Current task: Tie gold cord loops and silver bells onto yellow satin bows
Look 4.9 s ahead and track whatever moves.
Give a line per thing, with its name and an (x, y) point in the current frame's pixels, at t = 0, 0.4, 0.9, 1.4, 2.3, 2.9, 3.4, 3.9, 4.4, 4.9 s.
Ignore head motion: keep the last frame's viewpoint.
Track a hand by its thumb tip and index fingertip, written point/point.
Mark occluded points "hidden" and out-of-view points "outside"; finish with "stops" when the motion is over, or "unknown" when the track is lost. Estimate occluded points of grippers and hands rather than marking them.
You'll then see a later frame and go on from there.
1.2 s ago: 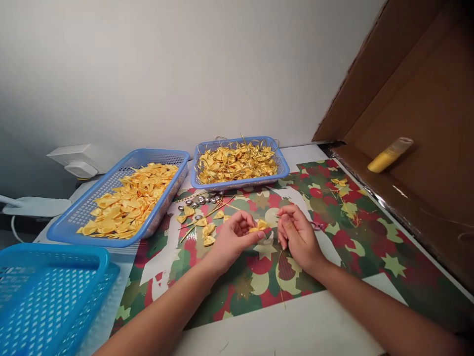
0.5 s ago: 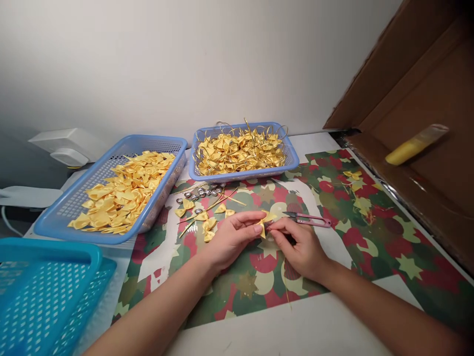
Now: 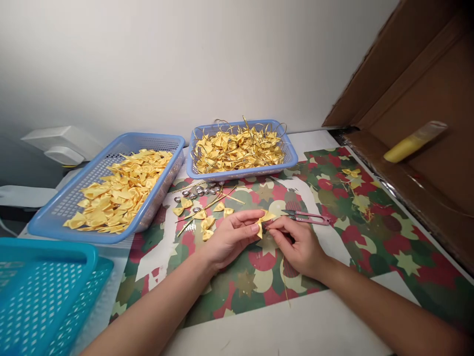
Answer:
yellow satin bow: (261, 224) (264, 226) (265, 227) (263, 224) (266, 227) (261, 224) (262, 228) (262, 229) (263, 231) (265, 234)
left hand: (261, 227)/(264, 214) (265, 230)/(266, 216) (267, 232)/(268, 217) (264, 226)/(266, 216) (265, 233)/(266, 218) (260, 229)/(262, 217) (261, 235)/(264, 219) (262, 235)/(265, 218) (264, 237)/(266, 220) (266, 239)/(266, 224)
right hand: (273, 230)/(269, 235) (272, 230)/(270, 238) (274, 231)/(272, 239) (274, 228)/(270, 237) (273, 230)/(271, 241) (273, 232)/(270, 243) (273, 234)/(269, 242) (273, 235)/(268, 242) (273, 235)/(267, 243) (274, 236)/(269, 246)

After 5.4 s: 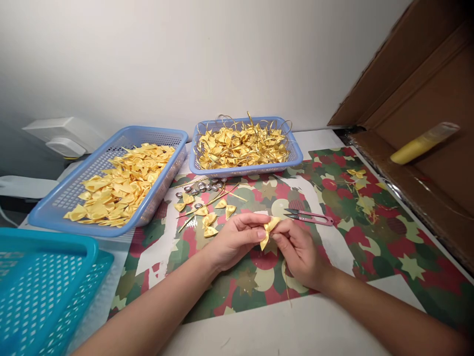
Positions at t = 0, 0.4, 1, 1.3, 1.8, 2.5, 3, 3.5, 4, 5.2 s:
yellow satin bow: (268, 230) (267, 223) (275, 233) (272, 237) (279, 241) (257, 230) stops
small silver bell: hidden hidden hidden hidden hidden hidden hidden (230, 196) (228, 195) (251, 257)
needle with yellow thread: hidden (286, 248) (281, 226) (269, 224) hidden (272, 195) (231, 205) (235, 207) (235, 207) (238, 201)
left hand: (269, 236)/(267, 222) (269, 226)/(268, 209) (278, 239)/(281, 215) (277, 236)/(282, 215) (275, 246)/(282, 228) (195, 208)/(203, 208) (207, 199)/(207, 205) (230, 195)/(229, 205) (228, 194)/(230, 203) (241, 208)/(248, 202)
right hand: (276, 234)/(271, 243) (282, 222)/(275, 216) (279, 223)/(277, 230) (270, 229)/(270, 233) unknown

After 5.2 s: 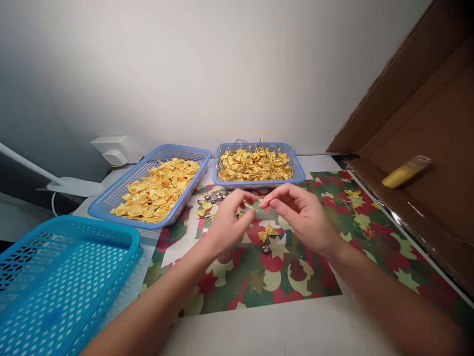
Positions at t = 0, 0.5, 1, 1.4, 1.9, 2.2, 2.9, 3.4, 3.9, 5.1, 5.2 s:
yellow satin bow: (267, 233) (273, 231) (278, 228) (274, 226) (274, 226) (274, 227) (274, 228) (274, 229) (273, 229) (274, 230) (276, 233)
small silver bell: (266, 248) (271, 239) (275, 234) (275, 234) (273, 234) (273, 234) (273, 235) (274, 235) stops
needle with yellow thread: (259, 202) (285, 211) (283, 225) (282, 234) (277, 232) (277, 233) (277, 233) hidden hidden hidden hidden
left hand: (256, 212)/(262, 208) (266, 231)/(264, 234) (275, 229)/(268, 233) (278, 230)/(267, 229) (278, 230)/(267, 231) (277, 231)/(267, 231) (274, 232)/(265, 232) (274, 233)/(266, 233) (273, 233)/(265, 235) (272, 233)/(265, 237) (272, 236)/(267, 240)
right hand: (269, 200)/(267, 206) (289, 208)/(288, 217) (283, 222)/(280, 228) (287, 227)/(286, 236) (282, 232)/(291, 246) (281, 233)/(292, 247) (281, 232)/(291, 247) (280, 235)/(290, 247) (279, 234)/(289, 246) (276, 242)/(283, 239) (274, 237)/(280, 232)

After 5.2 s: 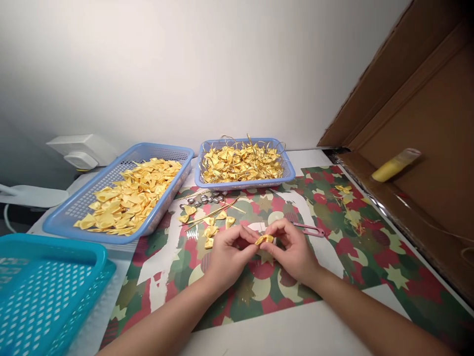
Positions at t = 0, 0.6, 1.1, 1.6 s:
yellow satin bow: (264, 239) (267, 238) (265, 242) (260, 285)
small silver bell: (264, 245) (272, 243) (270, 246) (260, 280)
needle with yellow thread: hidden (289, 221) (372, 199) hidden
left hand: (260, 242)/(254, 247) (257, 244)/(258, 249) (265, 244)/(256, 242) (269, 300)/(262, 277)
right hand: (262, 244)/(269, 237) (297, 213)/(292, 218) (408, 179)/(362, 181) (274, 294)/(268, 264)

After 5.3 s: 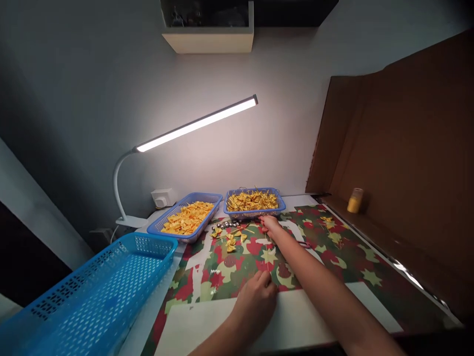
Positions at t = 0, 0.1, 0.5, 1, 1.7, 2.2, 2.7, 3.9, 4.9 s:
yellow satin bow: hidden hidden (270, 285) (272, 284) (270, 271) (264, 269) stops
pink thread snips: (304, 244) (304, 244) (304, 244) (297, 241) (288, 237) (276, 263) (274, 265) stops
left hand: (272, 288)/(275, 297) (275, 289)/(278, 298) (266, 277)/(265, 272) (270, 291)/(268, 286) (267, 271)/(271, 269) (265, 270)/(267, 264) stops
right hand: (257, 209)/(256, 210) (257, 210)/(257, 211) (257, 214)/(256, 215) (258, 223)/(257, 219) (292, 232)/(292, 238) (279, 264)/(271, 258) (280, 266)/(273, 258) (279, 265)/(273, 262) (277, 269)/(272, 264)

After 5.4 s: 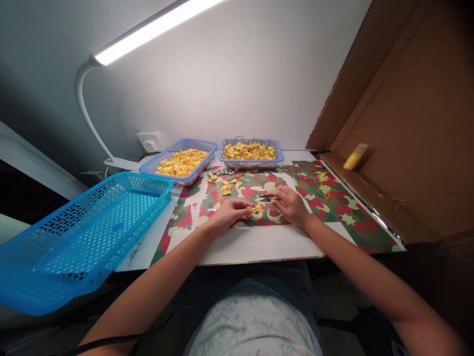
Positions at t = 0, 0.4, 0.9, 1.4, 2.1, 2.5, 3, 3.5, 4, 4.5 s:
yellow satin bow: (256, 209) (254, 209) (253, 209) (253, 209) (255, 210) (256, 208) (255, 211) (257, 221) (259, 231) (259, 229)
pink thread snips: (267, 196) (265, 205) (262, 205) (262, 206) (277, 194) (289, 196) stops
needle with yellow thread: hidden hidden hidden hidden hidden hidden hidden (258, 177) (277, 180) (262, 174)
left hand: (255, 211)/(257, 207) (255, 210)/(257, 207) (256, 211)/(258, 207) (256, 211)/(258, 206) (254, 209)/(256, 206) (255, 209)/(253, 206) (254, 210)/(251, 207) (253, 221)/(257, 219) (254, 225)/(260, 229) (257, 225)/(260, 231)
right hand: (271, 201)/(267, 198) (265, 210)/(263, 203) (263, 209)/(263, 202) (262, 209)/(264, 205) (274, 192)/(276, 192) (260, 223)/(256, 224) (265, 207)/(254, 205) (260, 180)/(262, 189) (276, 177)/(284, 180) (262, 169)/(263, 173)

